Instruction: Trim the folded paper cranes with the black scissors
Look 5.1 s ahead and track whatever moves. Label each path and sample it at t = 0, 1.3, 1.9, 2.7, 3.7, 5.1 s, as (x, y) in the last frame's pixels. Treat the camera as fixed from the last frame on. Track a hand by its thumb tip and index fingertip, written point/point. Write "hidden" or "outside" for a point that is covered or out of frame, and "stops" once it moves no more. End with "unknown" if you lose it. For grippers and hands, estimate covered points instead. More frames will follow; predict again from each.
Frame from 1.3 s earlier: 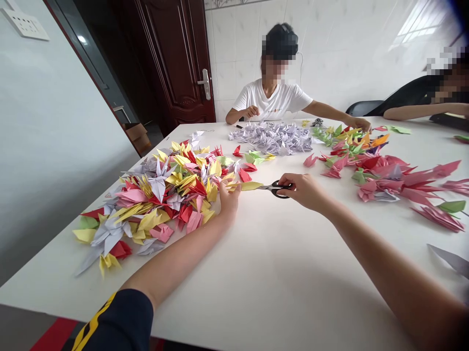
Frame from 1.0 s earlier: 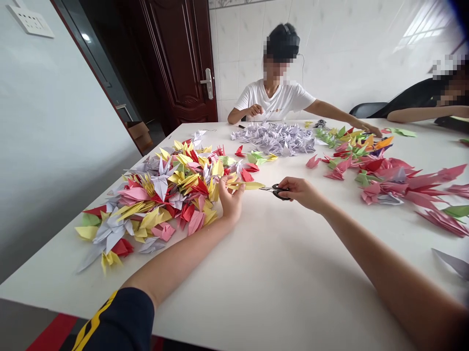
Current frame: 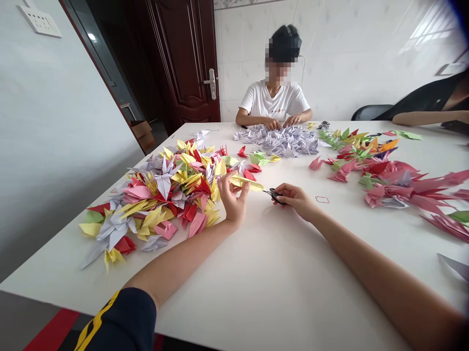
black-handled scissors: (273, 195) (277, 200) (279, 199) (279, 199) (293, 181) (292, 189)
yellow paper crane: (248, 183) (265, 179) (272, 178) (272, 174) (242, 172) (251, 173)
left hand: (249, 183)/(237, 173) (271, 192)/(257, 167) (270, 185)/(273, 188) (263, 182)/(267, 187) (240, 164)/(232, 165) (249, 165)/(239, 167)
right hand: (274, 197)/(275, 194) (277, 202)/(275, 198) (281, 203)/(276, 199) (284, 202)/(278, 200) (306, 185)/(309, 189) (291, 194)/(310, 198)

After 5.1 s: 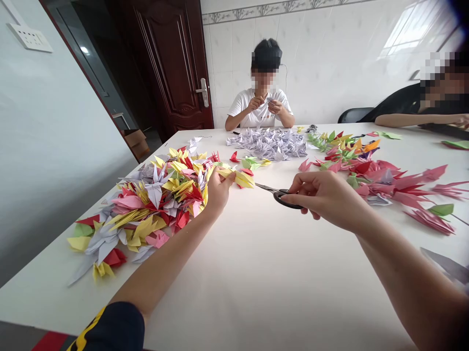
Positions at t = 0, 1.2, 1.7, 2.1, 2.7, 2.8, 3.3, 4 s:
black-handled scissors: (278, 193) (273, 195) (271, 196) (273, 195) (270, 197) (270, 197) (268, 197) (255, 191)
yellow paper crane: (240, 178) (243, 181) (242, 182) (241, 182) (242, 183) (242, 184) (241, 185) (221, 174)
left hand: (238, 171)/(229, 173) (240, 173)/(231, 176) (240, 174)/(231, 177) (236, 173)/(229, 175) (237, 175)/(230, 180) (238, 176)/(230, 181) (237, 175)/(229, 181) (210, 154)/(205, 161)
right hand: (277, 198)/(294, 202) (272, 200)/(287, 203) (270, 200)/(284, 203) (272, 199)/(287, 203) (270, 201)/(283, 205) (269, 202)/(283, 206) (269, 202)/(282, 205) (262, 201)/(265, 203)

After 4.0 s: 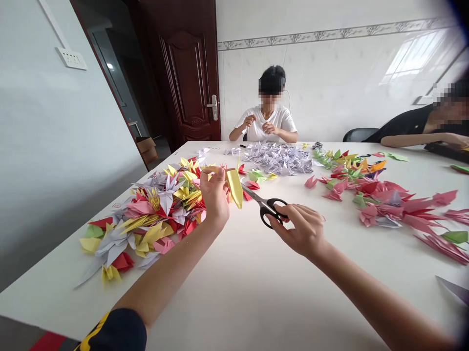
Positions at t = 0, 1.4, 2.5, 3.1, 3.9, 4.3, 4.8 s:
black-handled scissors: (265, 205) (271, 206) (273, 216) (273, 213) hidden hidden hidden
yellow paper crane: (234, 186) (250, 185) (286, 211) (289, 212) (282, 208) stops
left hand: (226, 168)/(219, 173) (260, 192)/(240, 174) (289, 221)/(293, 203) (283, 216)/(292, 198) (278, 209)/(284, 193) (277, 208)/(283, 191) (276, 207)/(280, 190)
right hand: (272, 215)/(274, 217) (276, 211)/(269, 209) (276, 216)/(273, 210) (279, 214)/(278, 212) (276, 212)/(274, 207) stops

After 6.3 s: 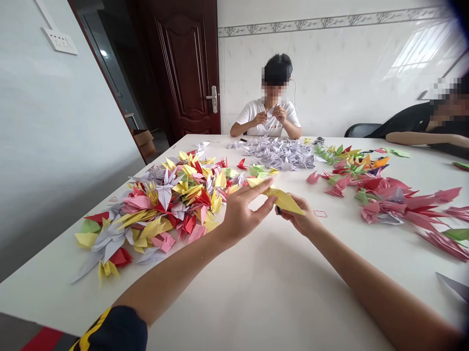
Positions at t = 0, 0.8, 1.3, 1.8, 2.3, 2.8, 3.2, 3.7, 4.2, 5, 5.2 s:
black-handled scissors: (278, 210) (277, 211) (277, 209) (280, 201) (282, 194) (280, 194) (284, 195) (279, 196) (285, 196) (297, 195) (295, 195)
yellow paper crane: (281, 199) (280, 199) (278, 197) (278, 199) (277, 201) (276, 200) (277, 202) (278, 205) (277, 203) (272, 206) (272, 206)
left hand: (274, 197)/(277, 178) (273, 197)/(277, 178) (273, 197)/(274, 177) (274, 199)/(277, 181) (273, 199)/(275, 183) (273, 198)/(275, 183) (274, 199)/(275, 182) (273, 200)/(278, 183) (271, 197)/(274, 181) (273, 201)/(273, 189) (273, 201)/(274, 189)
right hand: (279, 208)/(278, 202) (279, 205)/(277, 203) (279, 205)/(278, 201) (280, 204)/(281, 199) (281, 203)/(281, 198) (280, 204)/(280, 199) (283, 203)/(284, 197) (281, 206)/(280, 200) (280, 208)/(279, 204) (279, 200)/(290, 195) (280, 201)/(290, 196)

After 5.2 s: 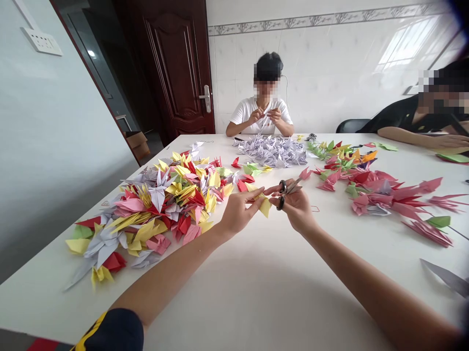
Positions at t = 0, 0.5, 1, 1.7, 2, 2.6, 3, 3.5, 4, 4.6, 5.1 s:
black-handled scissors: (286, 192) (279, 195) (270, 195) (274, 198) (275, 198) (275, 198) (275, 198) (279, 196) (271, 200) (279, 196) (276, 197)
left hand: (265, 199)/(266, 187) (263, 199)/(267, 188) (265, 207)/(256, 188) (262, 201)/(256, 200) (264, 207)/(261, 200) (267, 205)/(260, 200) (266, 203)/(254, 194) (265, 201)/(258, 201) (267, 203)/(262, 203) (265, 204)/(259, 197) (266, 202)/(261, 197)
right hand: (271, 198)/(281, 193) (266, 203)/(280, 194) (262, 203)/(275, 201) stops

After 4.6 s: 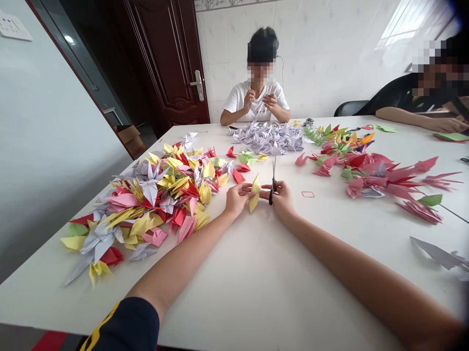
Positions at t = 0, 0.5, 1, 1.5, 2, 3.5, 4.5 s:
black-handled scissors: (273, 184) (270, 185) (271, 187) (268, 187) (274, 184) (262, 190) (264, 187)
left hand: (259, 193)/(253, 186) (260, 191)/(255, 186) (254, 192)/(257, 189) (259, 190)/(251, 184) (260, 196)/(257, 184) (253, 190)/(246, 178) (256, 191)/(254, 186)

